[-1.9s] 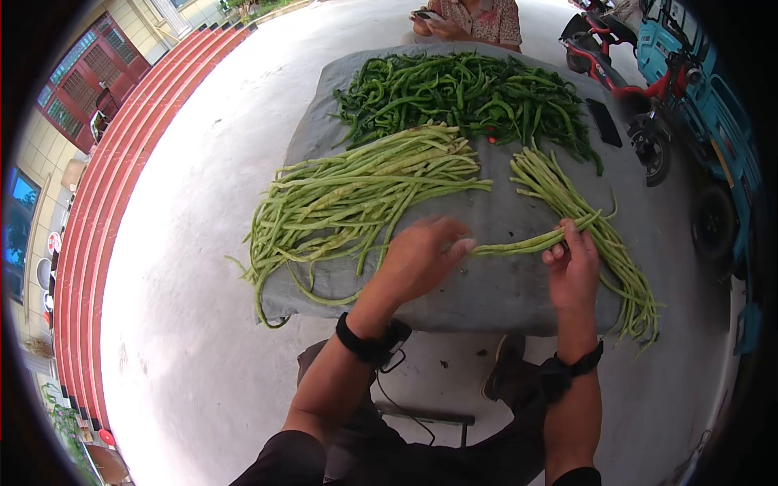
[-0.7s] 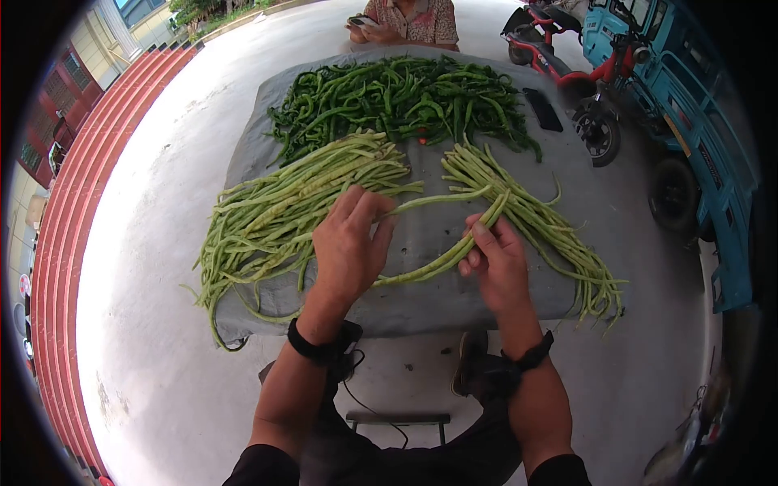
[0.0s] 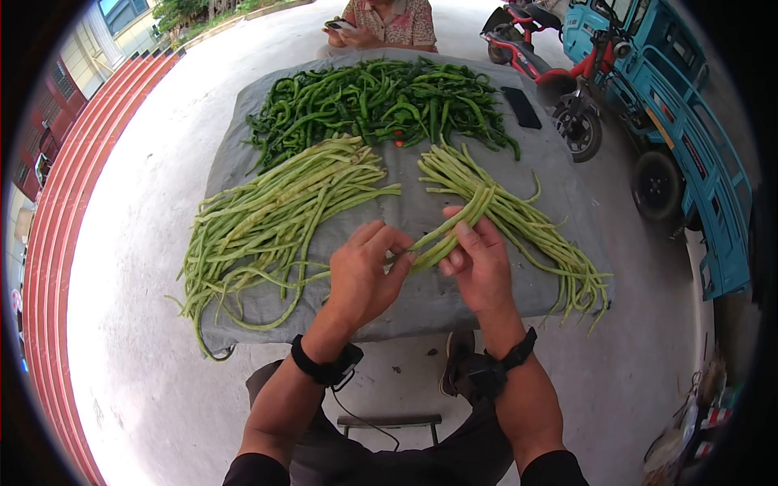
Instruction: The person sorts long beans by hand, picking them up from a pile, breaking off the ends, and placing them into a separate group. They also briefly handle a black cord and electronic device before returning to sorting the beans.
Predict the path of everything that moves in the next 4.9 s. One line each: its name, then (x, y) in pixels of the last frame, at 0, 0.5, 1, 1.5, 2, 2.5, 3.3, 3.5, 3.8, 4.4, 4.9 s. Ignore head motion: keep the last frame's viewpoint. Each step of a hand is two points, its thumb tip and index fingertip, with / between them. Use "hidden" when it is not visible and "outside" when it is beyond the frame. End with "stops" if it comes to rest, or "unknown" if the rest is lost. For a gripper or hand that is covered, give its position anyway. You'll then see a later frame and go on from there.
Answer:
bunch of long green beans: (435, 252) (434, 251) (431, 255) (430, 253) (422, 256) (413, 258) (414, 260) (414, 260) (416, 262) (415, 265) (416, 271)
long green bean: (304, 243) (304, 243) (304, 243) (304, 243) (304, 243) (304, 243) (304, 245) (304, 246) (304, 247) (302, 259) (353, 281)
left hand: (407, 257)/(404, 248) (413, 260)/(418, 251) (425, 270)/(419, 256) (421, 271)/(416, 254) (407, 278)/(400, 260) (382, 286)/(373, 271) (317, 228)/(312, 211) (326, 224)/(322, 201) (331, 220)/(328, 196) (338, 216)/(334, 204) (395, 261)/(407, 237)
right hand: (465, 224)/(450, 211) (468, 220)/(454, 217) (475, 217)/(459, 215) (463, 220)/(454, 221) (481, 214)/(470, 216) (482, 214)/(475, 217) (464, 222)/(460, 223) (463, 222)/(459, 226) (460, 225)/(456, 227) (458, 222)/(451, 228) (432, 237)/(417, 234)

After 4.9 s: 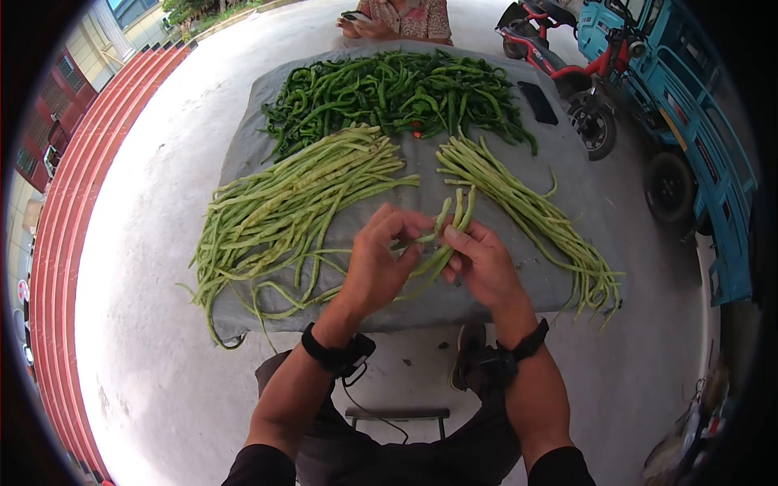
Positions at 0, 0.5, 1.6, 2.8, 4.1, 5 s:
bunch of long green beans: (435, 261) (440, 254) (438, 242) (431, 248) (437, 247) (443, 244)
left hand: (414, 250)/(427, 226) (420, 256)/(434, 235) (435, 260)/(442, 226) (446, 257)/(447, 224) (445, 260)/(449, 221) (445, 259)/(456, 220)
right hand: (452, 227)/(436, 224) (464, 224)/(448, 207) (476, 214)/(464, 211) (460, 223)/(453, 219) stops

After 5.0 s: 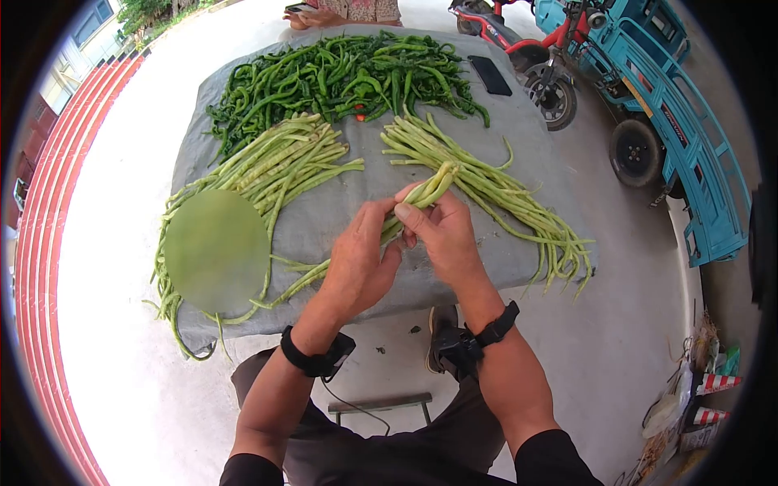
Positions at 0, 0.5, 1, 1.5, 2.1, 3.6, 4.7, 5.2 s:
bunch of long green beans: (387, 228) (388, 227) (400, 223) (377, 215) (339, 210) (481, 202) (490, 183) hidden
left hand: (392, 243)/(399, 202) (399, 231)/(408, 193) (408, 230)/(405, 215) (359, 180)/(383, 180) (218, 154)/(240, 130) (416, 156)/(425, 155) (450, 167)/(438, 158) (449, 174)/(441, 171)
right hand: (401, 206)/(399, 201) (400, 206)/(402, 200) (404, 205)/(413, 197) (362, 257)/(355, 213) (401, 260)/(388, 249) (483, 243)/(483, 227) (495, 222)/(501, 204) (502, 215)/(512, 202)

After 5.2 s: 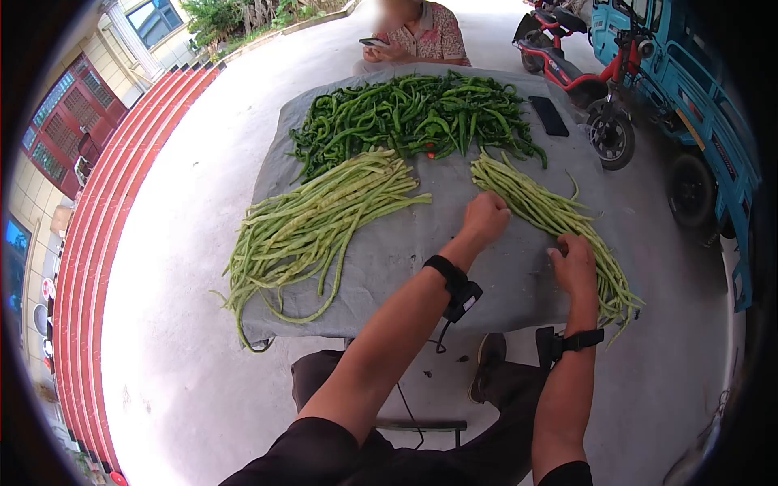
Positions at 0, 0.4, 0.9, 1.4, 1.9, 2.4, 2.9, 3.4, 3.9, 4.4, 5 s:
long green bean: hidden hidden hidden hidden hidden (334, 253) (371, 269) (376, 270) (402, 274) (399, 264) (406, 259)
long green bean: hidden hidden hidden hidden hidden (330, 247) (341, 267) (336, 264) (352, 259) stops
left hand: (506, 212)/(499, 208) (475, 238)/(476, 235) (357, 235)/(351, 218) (352, 235)/(346, 223) (350, 238)/(347, 228) (357, 241)/(354, 232) (390, 263)/(383, 255) (391, 255)/(381, 247) (418, 273)/(412, 260) (412, 258)/(407, 263) (411, 254)/(416, 259)
right hand: (552, 253)/(561, 241) (510, 259)/(516, 249) (455, 258)/(460, 248) (437, 265)/(441, 254) (440, 268)/(446, 256) (442, 268)/(447, 257) (419, 243)/(416, 236) (416, 243)/(409, 243) (444, 218)/(432, 218) (448, 219)/(435, 215) (459, 214)/(449, 207)

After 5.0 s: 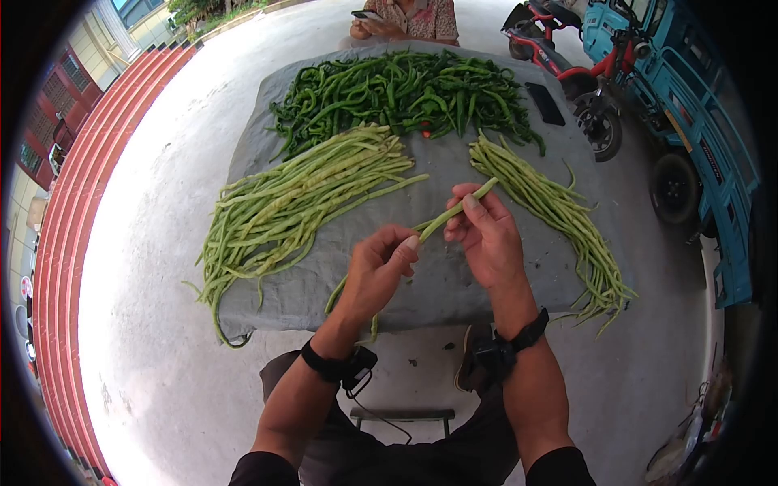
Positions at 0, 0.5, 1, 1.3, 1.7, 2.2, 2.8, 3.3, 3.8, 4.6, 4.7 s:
long green bean: (410, 247) (406, 247) (418, 250) (436, 252) (445, 256) (469, 260) (465, 258) (470, 257) (452, 258) (429, 256) (428, 255)
long green bean: (375, 251) (375, 251) (375, 251) (375, 251) (375, 251) (375, 251) (375, 251) (375, 251) (375, 243) (405, 237) (406, 237)
left hand: (416, 241)/(420, 246) (413, 240)/(416, 246) (416, 244)/(425, 247) (426, 257)/(435, 259) (434, 268)/(438, 267) (441, 301)/(449, 290) (427, 303)/(435, 286) (395, 259)/(395, 246) (387, 236)/(382, 228) (413, 245)/(404, 239) (415, 246)/(407, 239)
right hand: (471, 197)/(458, 190) (480, 195)/(462, 193) (502, 188)/(481, 181) (526, 185)/(508, 179) (532, 184)/(516, 177) (570, 186)/(557, 178) (589, 190)/(576, 179) (565, 185)/(553, 177) (539, 184)/(526, 180) (487, 190)/(469, 190) (488, 188)/(470, 189)

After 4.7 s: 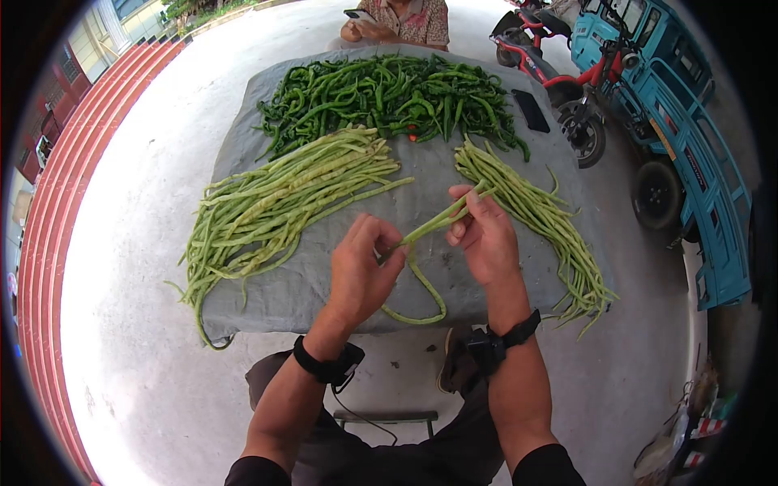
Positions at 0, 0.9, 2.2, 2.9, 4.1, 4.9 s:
long green bean: (406, 238) (428, 245) (419, 250) (422, 243) (422, 228) (423, 228)
long green bean: hidden hidden hidden hidden (292, 228) (304, 239)
left hand: (402, 248)/(394, 242) (420, 251)/(420, 248) (426, 261)/(422, 259) (411, 274)/(410, 264) (331, 232)/(324, 209) (332, 231)/(322, 224)
right hand: (475, 193)/(457, 193) (485, 195)/(467, 197) (483, 194)/(471, 199) (540, 186)/(529, 188) (501, 194)/(493, 197) (499, 192)/(491, 197)

